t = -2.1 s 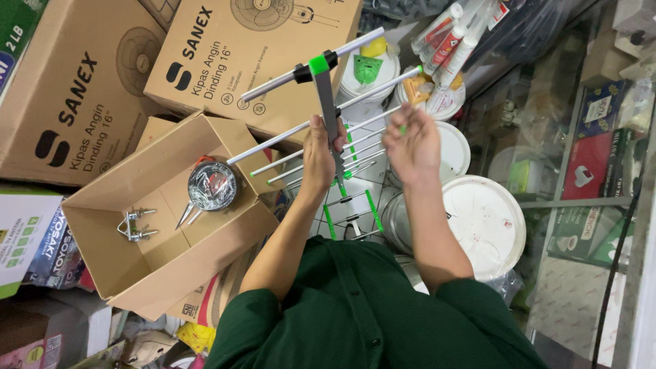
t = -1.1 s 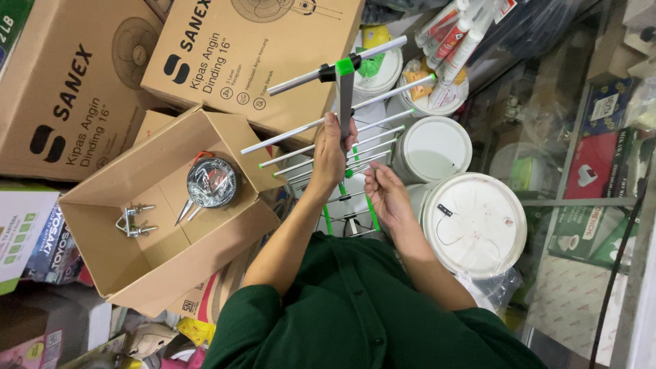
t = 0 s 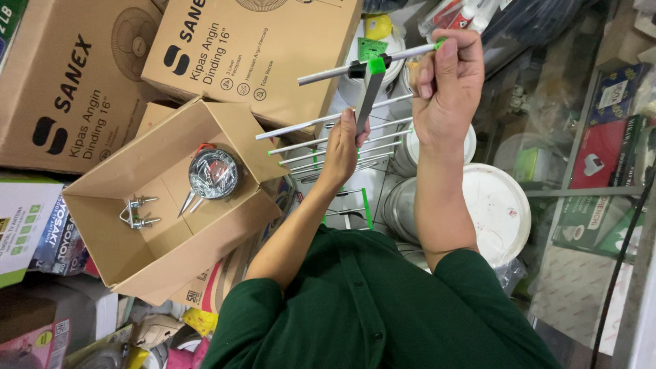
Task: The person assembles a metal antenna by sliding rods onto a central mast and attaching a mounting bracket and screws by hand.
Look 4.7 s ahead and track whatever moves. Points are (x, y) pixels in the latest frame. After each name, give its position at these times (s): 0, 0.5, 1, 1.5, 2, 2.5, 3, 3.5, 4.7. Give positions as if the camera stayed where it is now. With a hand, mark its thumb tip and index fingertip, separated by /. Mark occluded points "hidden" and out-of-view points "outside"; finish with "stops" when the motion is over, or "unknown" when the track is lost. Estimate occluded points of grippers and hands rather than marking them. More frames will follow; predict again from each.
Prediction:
silver antenna with green fittings: (354, 144) (357, 142) (359, 139) (361, 140) (356, 139) (356, 138) (364, 140) (373, 147) (381, 144)
small green end cap: (439, 44) (451, 34) (463, 32) (463, 32) (460, 77) stops
left hand: (344, 110)/(362, 134) (349, 109)/(365, 134) (353, 110)/(369, 133) (355, 109)/(376, 120) (352, 105)/(367, 127) (354, 103)/(370, 126) (364, 112)/(379, 129) (372, 161)/(366, 142) (346, 106)/(343, 95)
right hand: (454, 46)/(443, 46) (456, 46)/(443, 42) (457, 50)/(449, 44) (444, 66)/(450, 42) (468, 67)/(441, 62) (411, 92)/(406, 85) (381, 108)/(386, 81) (393, 106)/(396, 79) (397, 107)/(406, 80)

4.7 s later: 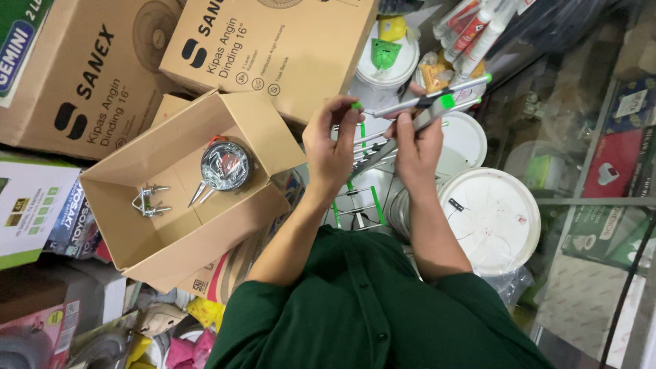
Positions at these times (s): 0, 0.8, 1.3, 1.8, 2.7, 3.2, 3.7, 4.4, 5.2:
silver antenna with green fittings: (387, 150) (383, 152) (384, 152) (384, 152) (384, 153) (386, 151) (382, 152) (367, 166) (388, 149)
small green end cap: (356, 107) (360, 118) (361, 117) (368, 118) (347, 95) stops
left hand: (355, 111)/(353, 100) (356, 126)/(358, 112) (360, 121)/(357, 110) (363, 118)/(382, 106) (346, 105)/(368, 89) (400, 100)/(419, 83) (403, 111)/(411, 93) (380, 164)/(370, 132) (410, 126)/(405, 113)
right hand: (405, 113)/(414, 87) (398, 118)/(402, 96) (397, 119)/(401, 98) (401, 120)/(405, 101) (399, 124)/(403, 93) (408, 120)/(414, 87) (400, 119)/(392, 99) (398, 133)/(389, 121) (423, 146)/(431, 124)

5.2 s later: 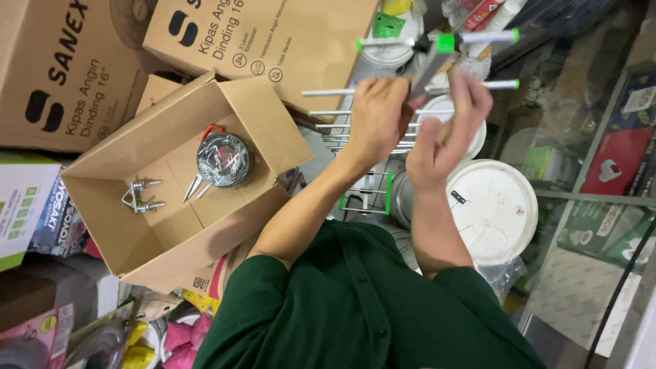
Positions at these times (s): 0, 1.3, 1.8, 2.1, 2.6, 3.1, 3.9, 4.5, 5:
silver antenna with green fittings: (395, 125) (389, 132) (385, 119) (383, 119) (378, 118) (362, 121) (348, 113) (341, 109) (348, 103)
left hand: (420, 100)/(415, 85) (383, 150)/(379, 121) (382, 124)/(378, 95) (383, 122)/(378, 101) (384, 118)/(374, 106) (366, 88)/(354, 89) (340, 56)/(331, 71) (332, 61)/(325, 73) (291, 86)/(316, 79)
right hand: (436, 122)/(445, 98) (392, 118)/(414, 94) (390, 93)/(414, 61) (383, 92)/(407, 54) (396, 125)/(408, 96) (410, 159)/(398, 164) (394, 178)/(392, 157) (355, 200)/(361, 165) (359, 169)/(364, 148)

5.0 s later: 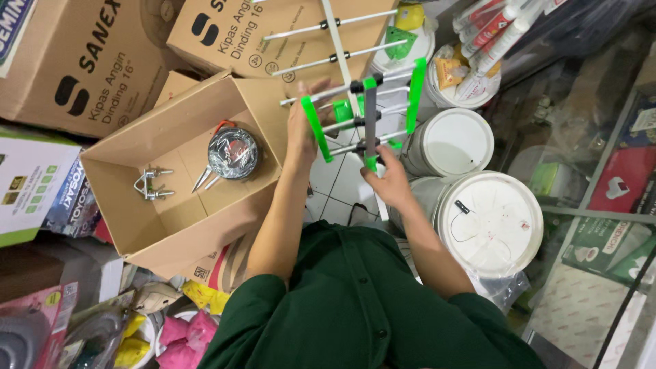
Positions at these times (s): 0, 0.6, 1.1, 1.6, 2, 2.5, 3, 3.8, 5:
silver antenna with green fittings: (355, 106) (353, 106) (348, 117) stops
wrapped black cable coil: (233, 154) (233, 154) (233, 154) (233, 154) (233, 154) (248, 173) (231, 197) (228, 176) (228, 176)
left hand: (300, 88)/(325, 83) (353, 165)/(312, 146) (366, 199)/(343, 175) (264, 246)/(248, 228) (101, 256)/(85, 240) (82, 248)/(70, 231) (86, 252)/(65, 226) (81, 240)/(66, 221) (209, 206)/(199, 197)
right hand: (363, 170)/(368, 150) (358, 165)/(364, 141) (383, 183)/(388, 162) (277, 216)/(270, 208) (203, 212)/(181, 194) (225, 209)/(178, 172) (204, 229)/(159, 199) (157, 205)/(139, 197) (212, 208)/(204, 198)

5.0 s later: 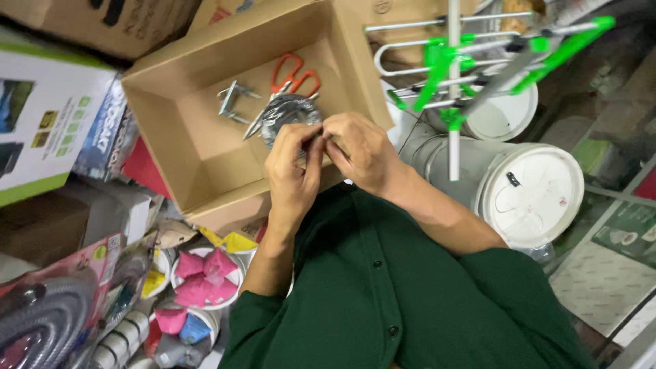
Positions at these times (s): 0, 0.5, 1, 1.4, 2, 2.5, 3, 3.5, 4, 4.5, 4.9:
silver antenna with green fittings: (455, 67) (455, 67) (464, 31) (453, 33) (453, 37) (486, 48) (518, 16) outside outside outside outside
left hand: (322, 137)/(318, 125) (407, 101)/(407, 97) (408, 57)/(412, 52) (407, 52)/(413, 50) (422, 68)/(427, 69) outside outside outside outside outside outside
right hand: (323, 140)/(325, 126) (513, 92)/(510, 81) (477, 58)/(457, 57) (436, 66)/(433, 62) (442, 87)/(437, 84) (456, 114)/(451, 104) (452, 102)/(449, 94) (453, 85)/(460, 76) (503, 75)/(499, 67) (581, 45)/(572, 37) outside

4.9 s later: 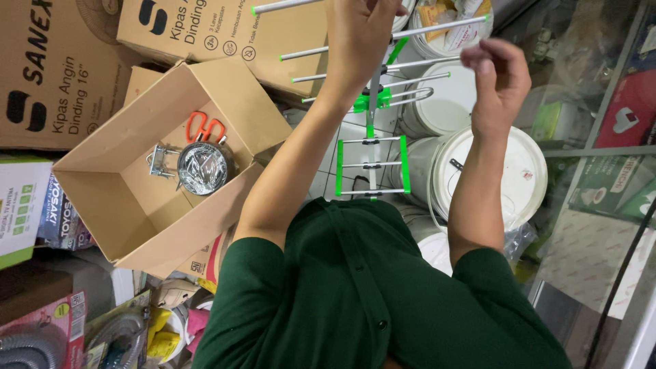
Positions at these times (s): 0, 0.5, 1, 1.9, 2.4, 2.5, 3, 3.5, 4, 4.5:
silver antenna with green fittings: (375, 82) (386, 86) (400, 85) (410, 101) (410, 102) (410, 102) (410, 102) (411, 100) (405, 99) (406, 103)
small green end cap: hidden hidden hidden (332, 36) (332, 32) (331, 31) (330, 31) (338, 34) (322, 35) (316, 31)
left hand: outside/(396, 9) (419, 38)/(416, 25) (364, 83)/(364, 71) (324, 51)/(324, 27) (326, 46)/(324, 21) (328, 44)/(325, 25) (325, 38)/(324, 17) (323, 36)/(341, 26) (309, 26)/(372, 38) (308, 23)/(356, 42)
right hand: (484, 58)/(486, 40) (422, 13)/(421, 8) (446, 33)/(436, 27) (434, 91)/(426, 83) (432, 92)/(424, 84) (432, 90)/(423, 83) (431, 92)/(422, 84) (433, 89)/(423, 82) (425, 90)/(416, 82) (422, 93)/(415, 84)

